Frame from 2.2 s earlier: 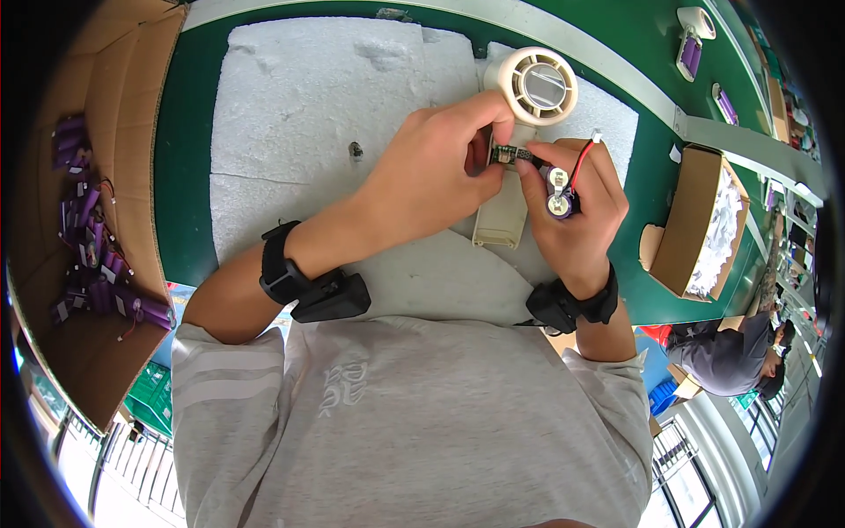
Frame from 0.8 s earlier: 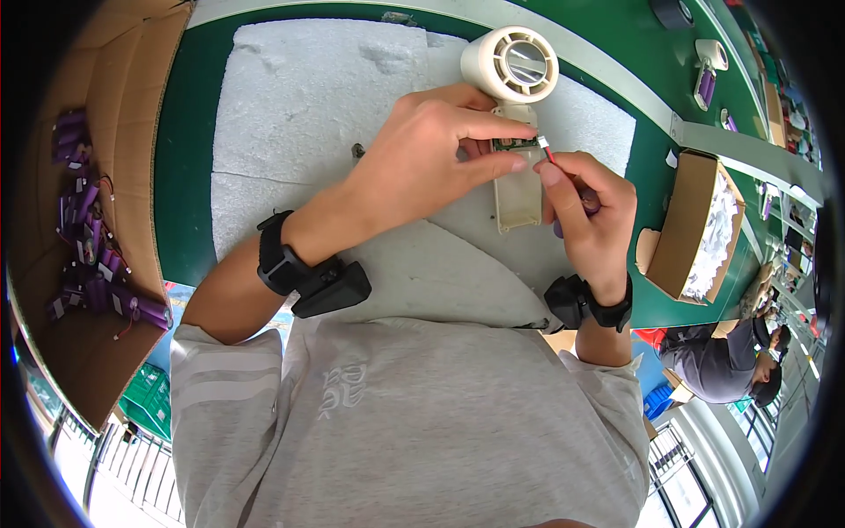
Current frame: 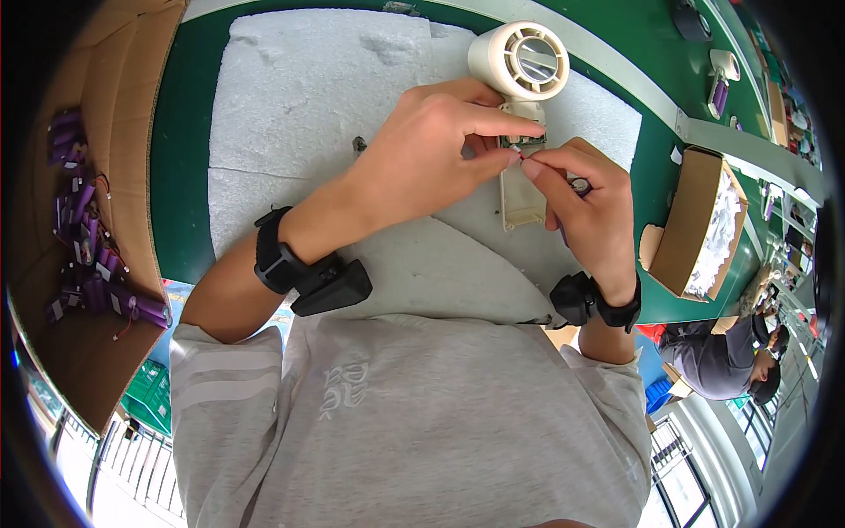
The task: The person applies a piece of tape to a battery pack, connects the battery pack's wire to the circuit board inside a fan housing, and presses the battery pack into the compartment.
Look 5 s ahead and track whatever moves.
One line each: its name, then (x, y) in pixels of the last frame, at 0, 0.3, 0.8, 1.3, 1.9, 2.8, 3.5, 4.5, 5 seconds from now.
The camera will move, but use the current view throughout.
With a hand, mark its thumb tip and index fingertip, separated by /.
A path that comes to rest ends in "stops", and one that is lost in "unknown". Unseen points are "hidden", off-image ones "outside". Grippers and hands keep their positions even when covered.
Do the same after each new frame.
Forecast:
cream handheld fan housing: (523, 121) (523, 121) (522, 122) (527, 138) (525, 135) (515, 106) stops
purple battery pack: (573, 201) (567, 196) (557, 201) (570, 197) (572, 183) (556, 209) (567, 213) (526, 204) (506, 177)
left hand: (509, 151)/(535, 131) (509, 149)/(539, 130) (501, 146)/(538, 129) (500, 161)/(539, 145) (496, 163)/(536, 147) (485, 136)/(530, 122) (482, 136)/(524, 115) (488, 135)/(528, 118) (490, 129)/(524, 113)
right hand: (534, 167)/(529, 161) (527, 171)/(525, 162) (525, 170)/(526, 159) (540, 160)/(558, 124) (532, 165)/(543, 125) (538, 201)/(547, 159) (574, 275)/(541, 161) (533, 249)/(538, 156) (505, 221)/(514, 152)

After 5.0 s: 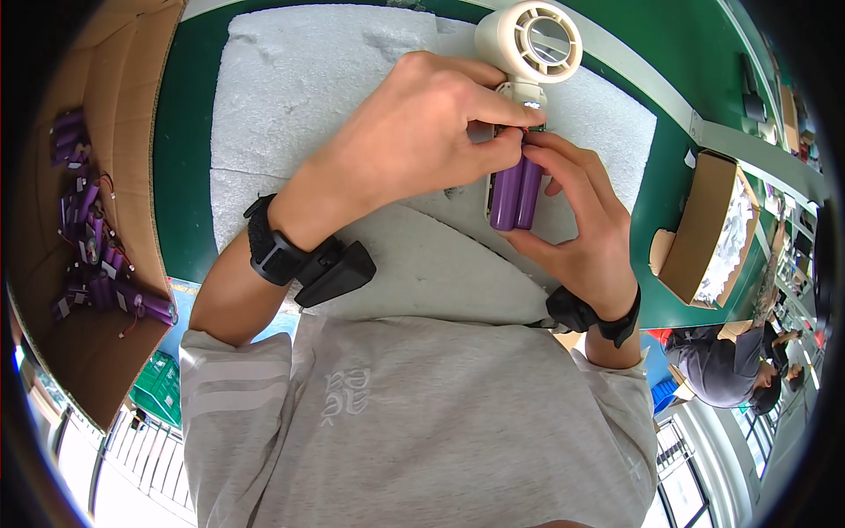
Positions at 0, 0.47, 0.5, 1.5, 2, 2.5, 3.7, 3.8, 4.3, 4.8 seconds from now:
cream handheld fan housing: (522, 106) (523, 105) (524, 106) (505, 129) (529, 111) (687, 13) stops
purple battery pack: (515, 182) (518, 174) (518, 174) (497, 187) (521, 162) (678, 19) stops
purple battery pack: hidden hidden hidden hidden hidden hidden (600, 185) (609, 130) (536, 130) (516, 127)
white tape backing paper: hidden hidden hidden hidden hidden hidden (596, 217) (608, 150) (524, 144) hidden
left hand: (499, 129)/(536, 112) (508, 128)/(535, 110) (508, 128)/(535, 110) (509, 186)/(541, 139) (505, 168)/(545, 123) (173, 119)/(132, 93) (539, 227)/(561, 197) (569, 166)/(587, 124) (529, 114)/(548, 94) (515, 151)/(547, 109)
right hand: (514, 223)/(524, 154) (518, 214)/(529, 173) (518, 214)/(529, 174) (518, 174)/(541, 154) (519, 223)/(532, 169) (622, 124)/(628, 86) (595, 191)/(530, 180) (620, 148)/(565, 137) (549, 140)/(541, 125) (519, 157)/(509, 158)

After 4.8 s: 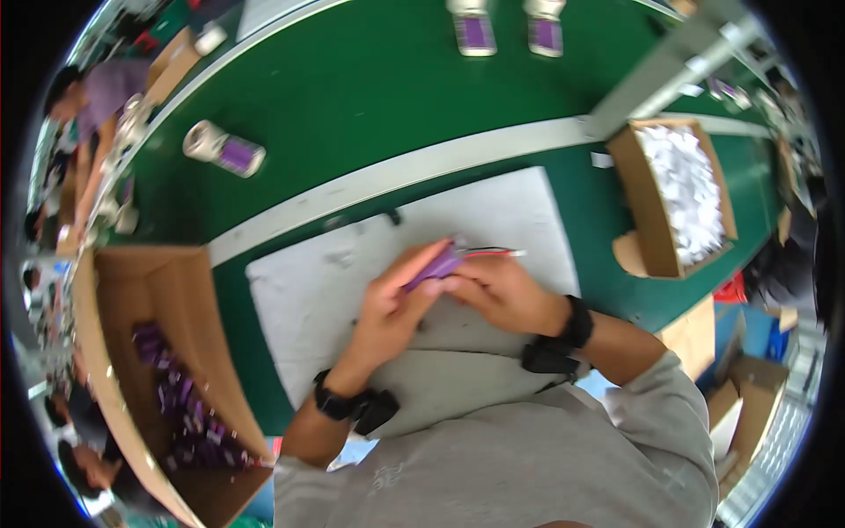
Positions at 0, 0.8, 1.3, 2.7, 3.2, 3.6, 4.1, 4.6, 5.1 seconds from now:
purple battery pack: (433, 267) (430, 264) (430, 261) (452, 267) (439, 278) (388, 244) (391, 248) (394, 250) (403, 249)
left hand: (437, 284)/(444, 242) (429, 280)/(429, 242) (425, 278)/(426, 241) (457, 289)/(463, 243) (448, 301)/(450, 253) (377, 257)/(384, 218) (384, 260)/(389, 221) (386, 263)/(392, 224) (397, 257)/(407, 222)
right hand: (446, 285)/(446, 286) (450, 283)/(446, 293) (442, 283)/(446, 297) (469, 276)/(467, 293) (464, 290)/(465, 291) (585, 151)/(578, 144) (579, 175)/(582, 156) (644, 139)/(659, 123) (503, 213)/(499, 199)

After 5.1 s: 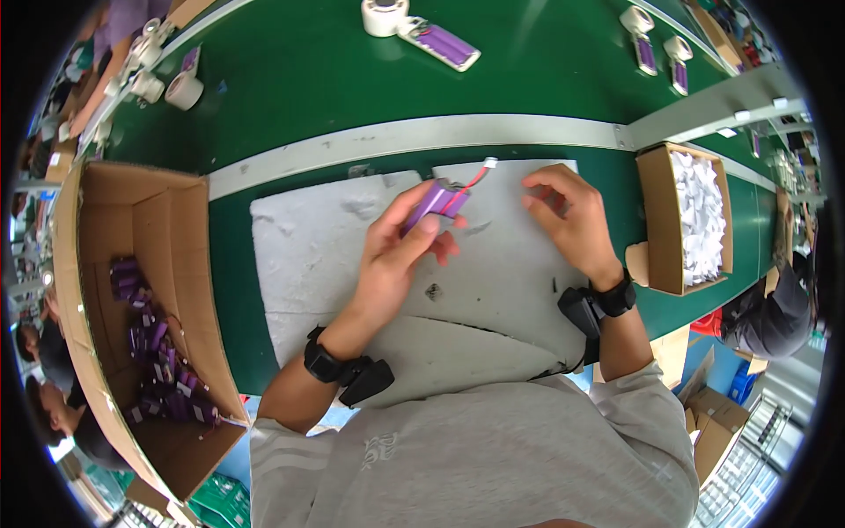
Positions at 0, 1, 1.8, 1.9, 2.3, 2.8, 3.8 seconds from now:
purple battery pack: (436, 209) (436, 213) (459, 212) (470, 221) (478, 229) (486, 232) (523, 247)
cream handheld fan housing: (147, 86) (147, 86) (147, 86) (147, 86) (147, 86) (147, 86) (204, 47)
left hand: (431, 216)/(442, 182) (418, 198)/(446, 183) (453, 236)/(468, 194) (459, 246)/(474, 197) (456, 245)/(476, 207) (466, 248)/(483, 219) (230, 58)/(218, 55)
right hand: (535, 195)/(534, 181) (536, 196)/(537, 184) (539, 198)/(539, 185) (532, 204)/(531, 184) (498, 244)/(498, 214) (499, 244)/(504, 216) (536, 197)/(510, 211)

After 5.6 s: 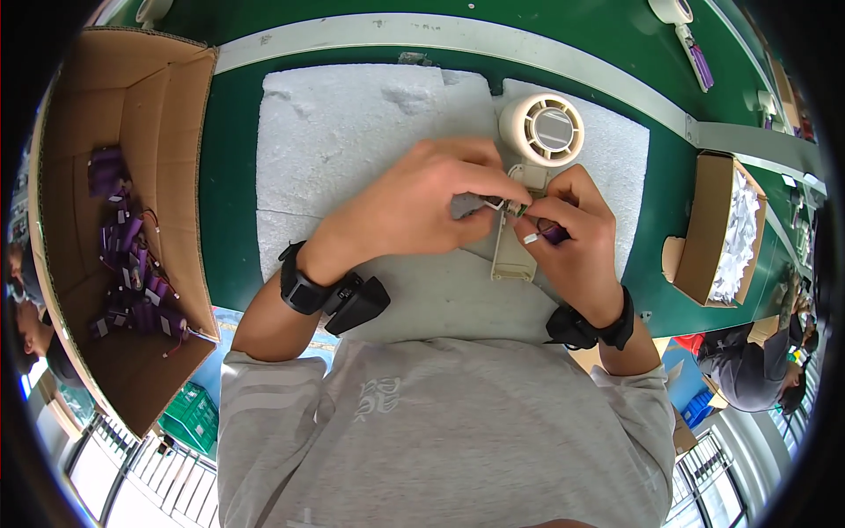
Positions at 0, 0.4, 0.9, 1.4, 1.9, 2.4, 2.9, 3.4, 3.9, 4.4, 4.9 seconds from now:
purple battery pack: (552, 231) (546, 229) (556, 230) (577, 225) (579, 224) (574, 225) (587, 206) (579, 226) (581, 228) (577, 223) (563, 228)
cream handheld fan housing: (529, 182) (526, 182) (527, 182) (525, 176) (524, 178) (521, 179) (529, 183) (518, 156) (515, 157) stops
left hand: (485, 217)/(526, 192) (492, 214)/(523, 204) (502, 206)/(529, 187) (509, 209)/(529, 174) (511, 209)/(528, 180) (511, 205)/(524, 180) (505, 203)/(539, 192) (506, 187)/(533, 165) (516, 193)/(531, 163) (513, 190)/(531, 164) (499, 186)/(530, 164)
right hand: (516, 221)/(526, 211) (519, 217)/(525, 205) (524, 217)/(529, 204) (536, 207)/(547, 186) (543, 205)/(546, 183) (540, 205)/(545, 186) (548, 204)/(559, 183) (552, 198)/(554, 187) (538, 206)/(544, 188) (536, 198)/(538, 185) (527, 209)/(530, 200)

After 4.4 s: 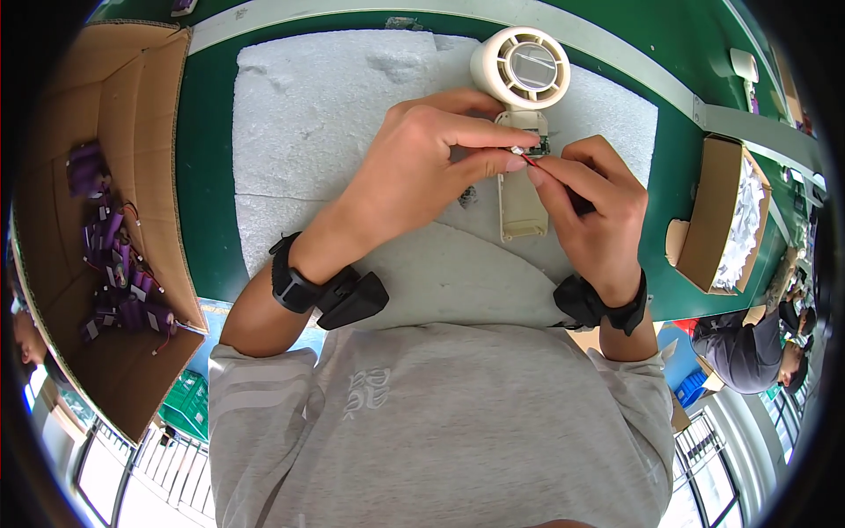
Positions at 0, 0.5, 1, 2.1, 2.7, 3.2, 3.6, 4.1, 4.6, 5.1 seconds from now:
purple battery pack: (582, 205) (567, 209) (570, 210) (567, 209) (575, 206) (565, 205) (581, 201) (573, 188) (572, 185) (564, 212)
left hand: (513, 167)/(534, 139) (498, 162)/(533, 139) stops
right hand: (538, 175)/(541, 162) (528, 188)/(531, 178) (530, 188)/(534, 175) (521, 190)/(528, 177) (530, 182)/(537, 167) (523, 183)/(530, 172) (528, 187)/(537, 163) (533, 173)/(539, 135) (531, 171)/(536, 132) (540, 194)/(545, 136)

